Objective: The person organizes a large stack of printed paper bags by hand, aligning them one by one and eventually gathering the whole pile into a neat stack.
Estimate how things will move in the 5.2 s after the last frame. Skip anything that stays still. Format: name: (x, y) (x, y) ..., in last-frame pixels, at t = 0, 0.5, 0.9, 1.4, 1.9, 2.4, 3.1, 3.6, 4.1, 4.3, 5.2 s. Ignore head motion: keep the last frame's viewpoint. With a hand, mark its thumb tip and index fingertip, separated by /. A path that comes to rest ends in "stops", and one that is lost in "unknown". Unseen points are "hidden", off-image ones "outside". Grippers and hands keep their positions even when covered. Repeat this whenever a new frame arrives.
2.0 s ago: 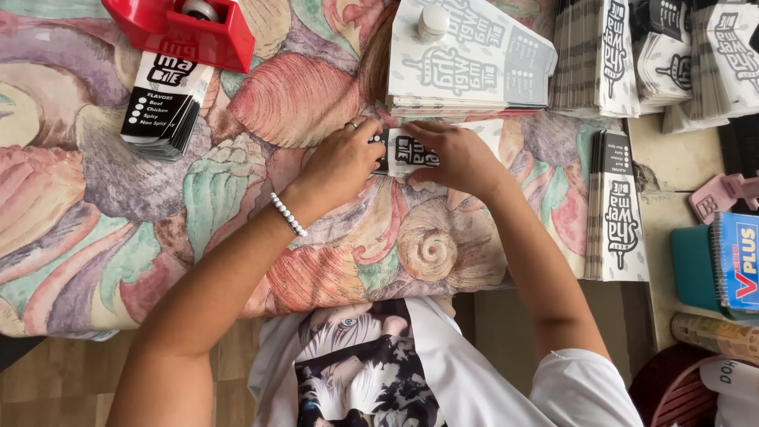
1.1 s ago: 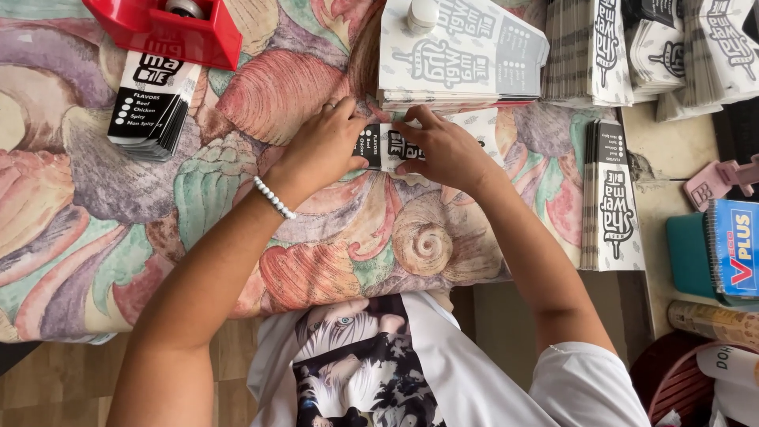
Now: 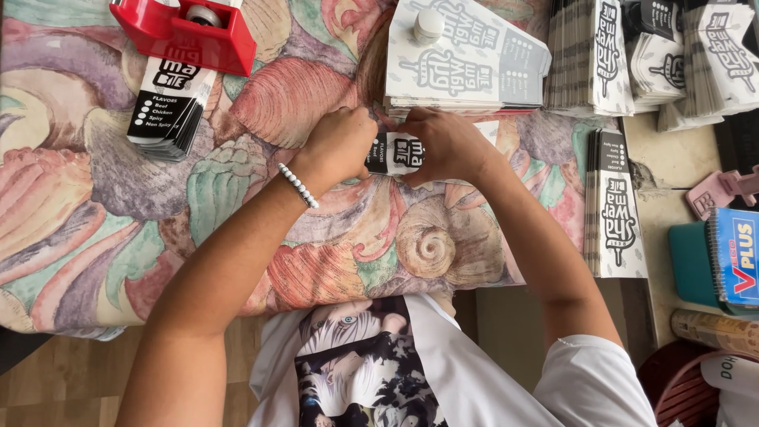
left hand: (361, 176)/(358, 145) (360, 174)/(360, 142) (384, 157)/(389, 147) (368, 174)/(381, 157) (367, 176)/(379, 156) (361, 174)/(358, 160) (356, 177)/(361, 136) (356, 177)/(358, 143) (356, 176)/(356, 145) (378, 174)/(382, 138) (395, 169)/(394, 128)
right hand: (403, 187)/(397, 135) (391, 178)/(391, 138) (391, 176)/(388, 147) (414, 182)/(415, 130) (478, 187)/(477, 128) (473, 192)/(475, 125) (479, 193)/(461, 117) (472, 195)/(452, 118) (399, 185)/(400, 137) (399, 185)/(400, 138) (470, 194)/(476, 129)

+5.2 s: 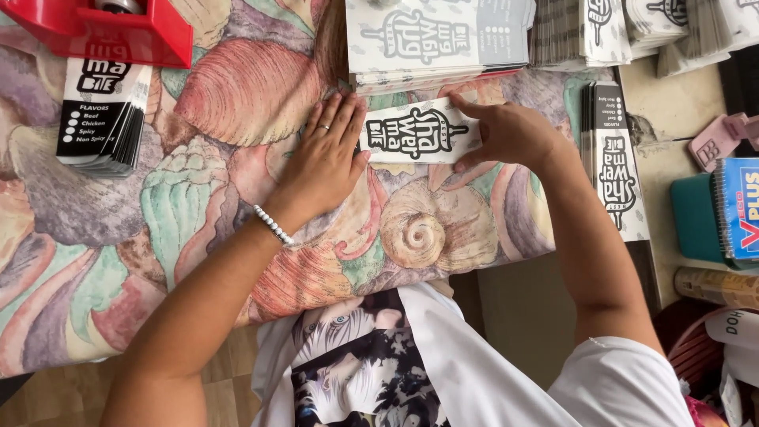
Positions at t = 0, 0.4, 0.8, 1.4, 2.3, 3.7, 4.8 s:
left hand: (368, 155)/(362, 109) (367, 156)/(364, 110) (371, 155)/(364, 107) (370, 160)/(361, 107) (368, 157)/(357, 111) (372, 171)/(351, 91) (377, 159)/(366, 108)
right hand: (454, 173)/(454, 99) (480, 176)/(464, 105) (393, 138)/(386, 95) (400, 162)/(408, 99) (426, 168)/(437, 100) (579, 172)/(608, 161) (583, 175)/(616, 160)

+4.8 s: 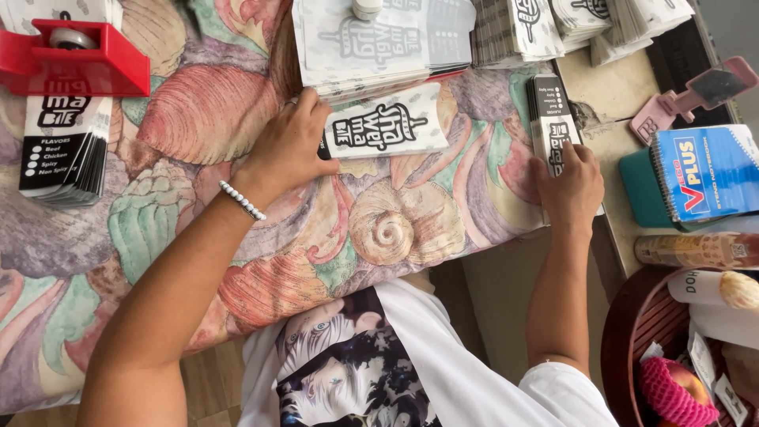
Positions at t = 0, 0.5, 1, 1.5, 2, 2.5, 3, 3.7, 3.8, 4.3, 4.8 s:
printed paper bag: hidden (558, 149) (505, 155) (371, 199) (375, 212) (358, 211) (353, 193) (353, 193) (353, 193) (353, 193) hidden
printed paper bag: hidden hidden (497, 154) (349, 194) (372, 183) (487, 179) (398, 210) (349, 207) (349, 207) (349, 207) hidden
printed paper bag: hidden hidden (491, 154) (327, 192) (359, 183) (478, 179) (386, 206) (341, 192) (332, 196) (328, 213) (328, 213)
printed paper bag: hidden hidden hidden hidden hidden hidden hidden hidden hidden (554, 127) (399, 196)
printed paper bag: hidden hidden hidden hidden hidden hidden hidden hidden hidden (553, 127) (396, 196)
printed paper bag: hidden hidden hidden hidden hidden hidden hidden hidden hidden (550, 127) (394, 195)
left hand: (340, 164)/(324, 117) (335, 158)/(327, 105) (330, 198)/(300, 116) (311, 189)/(314, 180) (308, 191)/(307, 169) (300, 211)/(305, 209) (310, 199)/(317, 186) (306, 213)/(304, 196) (337, 221)/(339, 187) (341, 235)/(357, 206) (337, 217)/(329, 149)
right hand: (537, 160)/(565, 143) (552, 156)/(548, 164) (514, 168)/(527, 163) (399, 200)/(411, 157) (448, 168)/(464, 164) (569, 176)/(580, 159) (494, 190)/(495, 181) (434, 199)/(426, 191) (441, 238)/(423, 193) (550, 174)/(552, 188) (439, 208)/(448, 195)

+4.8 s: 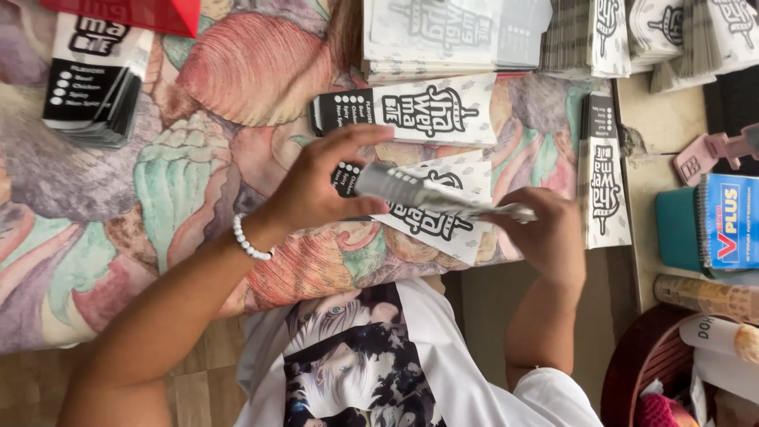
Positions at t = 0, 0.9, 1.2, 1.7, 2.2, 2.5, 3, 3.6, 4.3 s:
printed paper bag: (439, 196) (431, 190) (409, 187) (407, 188) (407, 188) hidden hidden hidden hidden
printed paper bag: (439, 196) (491, 191) (545, 183) (458, 199) (411, 190) (411, 189) hidden hidden hidden
printed paper bag: (439, 196) (490, 191) (545, 183) (463, 199) (493, 149) (420, 191) (416, 192) (416, 192) hidden
printed paper bag: hidden hidden hidden hidden hidden hidden (600, 160) (497, 167) (437, 193)
printed paper bag: hidden hidden hidden hidden hidden hidden hidden (499, 167) (451, 186)
printed paper bag: hidden hidden hidden hidden hidden hidden hidden (496, 167) (447, 186)
left hand: (391, 213)/(395, 139) (351, 159)/(344, 144) (346, 206)/(344, 176) (361, 162)/(363, 142) (346, 204)/(343, 195) (375, 195)/(384, 164) (385, 223)/(409, 191) (387, 200)/(380, 126) (352, 158)/(364, 126)
right hand: (483, 217)/(496, 206) (591, 180)/(596, 179) (648, 195)/(656, 197) (565, 201)/(580, 159) (585, 198)/(590, 184) (505, 247)/(484, 198) (588, 188)/(595, 211) (524, 203)/(548, 198) (530, 172)/(565, 146)

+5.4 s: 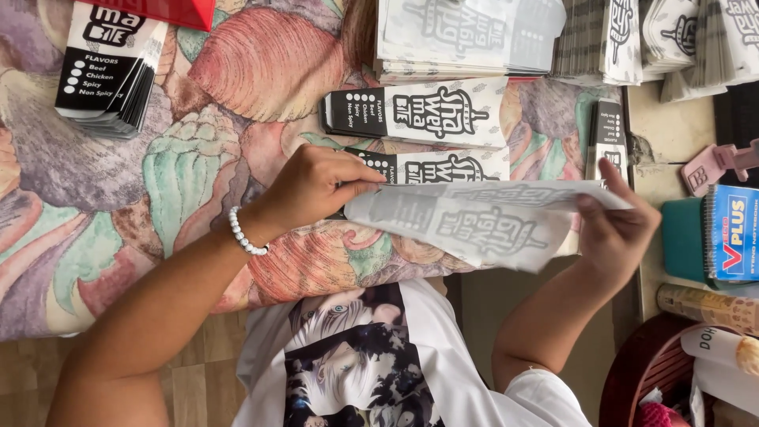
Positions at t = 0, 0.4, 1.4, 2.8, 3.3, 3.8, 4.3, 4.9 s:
printed paper bag: (468, 217) (418, 185) (424, 182) hidden hidden hidden hidden hidden
printed paper bag: (480, 217) (547, 190) (424, 201) (424, 201) hidden hidden hidden hidden
printed paper bag: hidden hidden (610, 164) (456, 187) (428, 187) hidden hidden hidden
printed paper bag: hidden hidden (610, 164) (631, 217) (472, 194) (430, 187) (431, 180) hidden
printed paper bag: hidden hidden (610, 164) (630, 216) (485, 190) (659, 121) (424, 192) (420, 200)
left hand: (378, 188)/(382, 181) (365, 205)/(372, 196) (390, 225)/(414, 190) (360, 168)/(372, 170) (391, 198)/(393, 142) (372, 221)/(367, 194) (408, 230)/(433, 175) (393, 221)/(416, 191)
right hand: (589, 199)/(613, 168) (661, 188)/(691, 194) (622, 206)/(607, 203) (698, 197)/(704, 202) (563, 178)/(570, 185) (680, 222)/(708, 223) (560, 213)/(584, 160) (610, 199)/(609, 201)

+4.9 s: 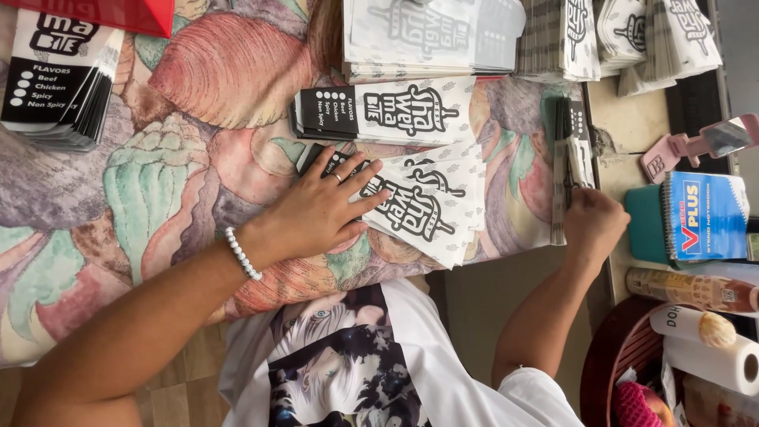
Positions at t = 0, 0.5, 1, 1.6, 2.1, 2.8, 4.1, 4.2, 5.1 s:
printed paper bag: (575, 160) (415, 207) (412, 211) (381, 207) (381, 199) hidden hidden hidden hidden
printed paper bag: (575, 160) (415, 207) (412, 210) (467, 176) (457, 186) (390, 218) (386, 225) stops
printed paper bag: (575, 160) (412, 210) (409, 212) (462, 178) (459, 188) (472, 183) (389, 186) stops
printed paper bag: hidden hidden hidden hidden hidden hidden (412, 212) (401, 225) (390, 207)
bunch of printed paper bags: hidden hidden hidden hidden hidden hidden (416, 212) (407, 225) (574, 208)
left hand: (367, 226)/(388, 195) (369, 207)/(379, 158) (345, 168)/(336, 169) (350, 166)/(326, 159) (335, 208)/(343, 120) (306, 175)/(331, 188) (376, 214)/(385, 189) (370, 209)/(380, 208) (335, 182)/(335, 179)
right hand: (575, 193)/(574, 195) (457, 229)/(477, 222) (529, 245)/(532, 152) (540, 173)/(554, 167) (556, 189)/(550, 192) (528, 198)/(532, 194) (462, 230)/(468, 225) (448, 231)/(463, 218) (653, 205)/(674, 199)

